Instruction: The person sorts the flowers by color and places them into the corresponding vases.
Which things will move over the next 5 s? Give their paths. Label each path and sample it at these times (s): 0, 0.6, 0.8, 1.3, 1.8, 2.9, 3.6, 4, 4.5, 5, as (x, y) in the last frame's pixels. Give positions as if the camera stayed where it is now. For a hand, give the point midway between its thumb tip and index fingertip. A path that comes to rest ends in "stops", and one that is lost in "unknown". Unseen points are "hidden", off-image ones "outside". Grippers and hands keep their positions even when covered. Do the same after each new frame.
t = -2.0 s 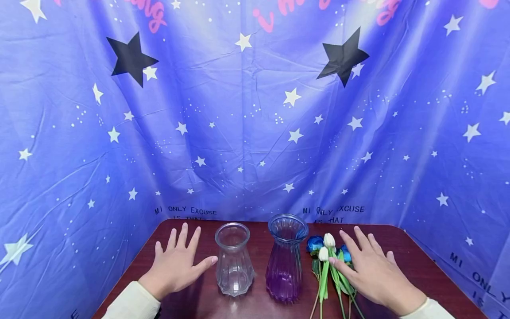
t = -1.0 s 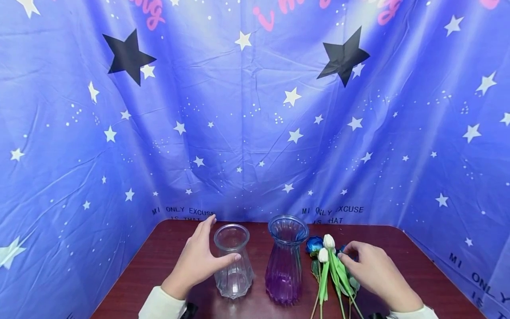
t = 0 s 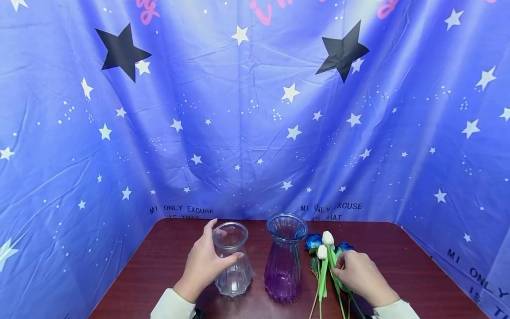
white tulip: (332, 268) (333, 268) (333, 268) (333, 268) (333, 265) (339, 257) (339, 252) (340, 248) (339, 245) (335, 241)
left hand: (235, 237) (238, 243) (239, 246) stops
right hand: (344, 272) (345, 277) (344, 277) (346, 278) (348, 274) (351, 262) (352, 254) (352, 249) (352, 243) (347, 241)

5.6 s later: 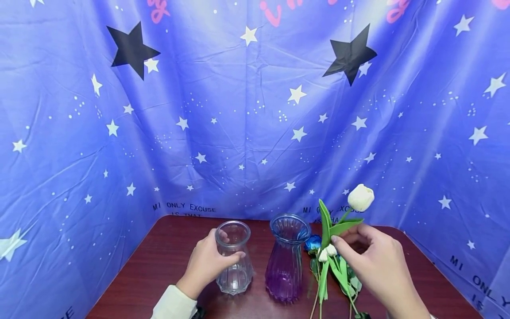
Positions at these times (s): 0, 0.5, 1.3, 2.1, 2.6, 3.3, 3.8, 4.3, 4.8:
white tulip: (330, 237) (324, 232) (317, 223) (312, 217) (315, 214) (296, 218) (283, 221) (272, 225) (260, 232)
right hand: (342, 240) (338, 236) (332, 229) (332, 227) (333, 226) (314, 228) (300, 233) (289, 237) (276, 245)

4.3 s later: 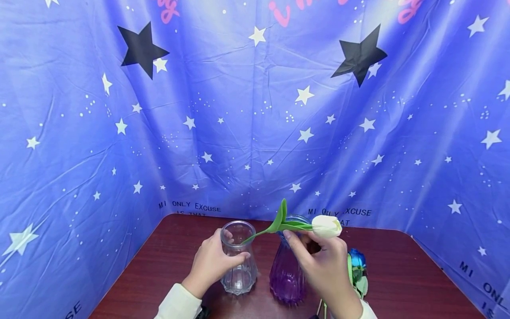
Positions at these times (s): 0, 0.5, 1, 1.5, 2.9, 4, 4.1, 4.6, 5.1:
white tulip: (279, 226) (266, 233) (260, 237) (257, 238) (248, 249) (232, 245) (229, 245) stops
right hand: (295, 239) (283, 246) (274, 252) (270, 249) (261, 260) (244, 258) (241, 257) (243, 257) (252, 260)

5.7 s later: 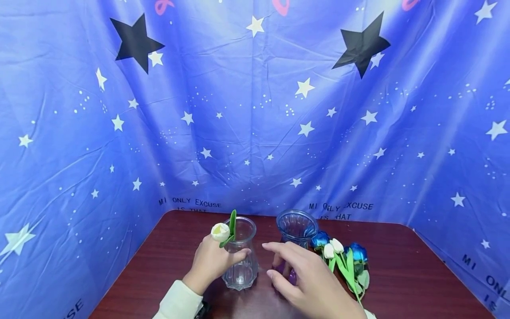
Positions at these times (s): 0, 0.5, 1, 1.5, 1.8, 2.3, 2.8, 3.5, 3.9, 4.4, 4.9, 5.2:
white tulip: (331, 268) (331, 268) (331, 268) (331, 268) (331, 268) (331, 268) (331, 268) (330, 277) stops
right hand: (272, 262) (294, 248) (317, 237) (329, 234) (331, 239) (334, 248) (341, 260) (340, 266) stops

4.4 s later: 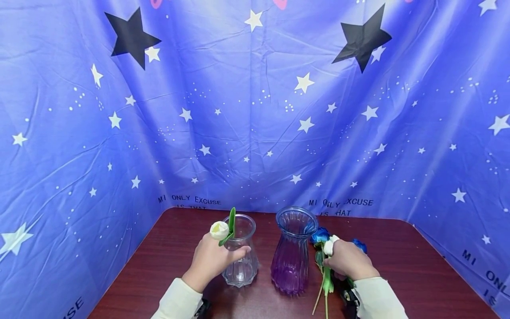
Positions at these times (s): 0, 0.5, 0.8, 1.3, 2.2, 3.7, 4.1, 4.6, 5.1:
white tulip: (328, 276) (328, 275) (328, 275) (327, 274) (327, 274) (331, 268) (333, 265) (336, 260) (336, 254)
right hand: (337, 267) (337, 267) (338, 266) (339, 266) (336, 262) (337, 254) (338, 247) (339, 242) (340, 236)

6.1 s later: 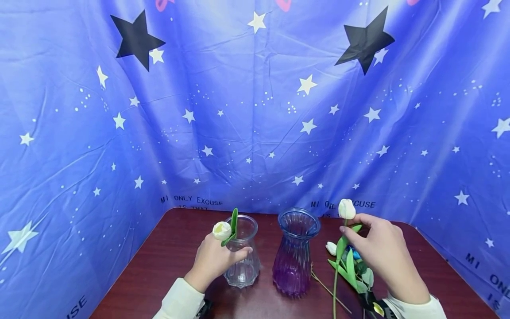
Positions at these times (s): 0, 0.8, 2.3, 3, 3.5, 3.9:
white tulip: (340, 248) (337, 249) (331, 257) (331, 257) (330, 247) (333, 243)
right hand: (349, 230) (355, 219) (345, 229) (344, 231) (356, 225) (369, 226)

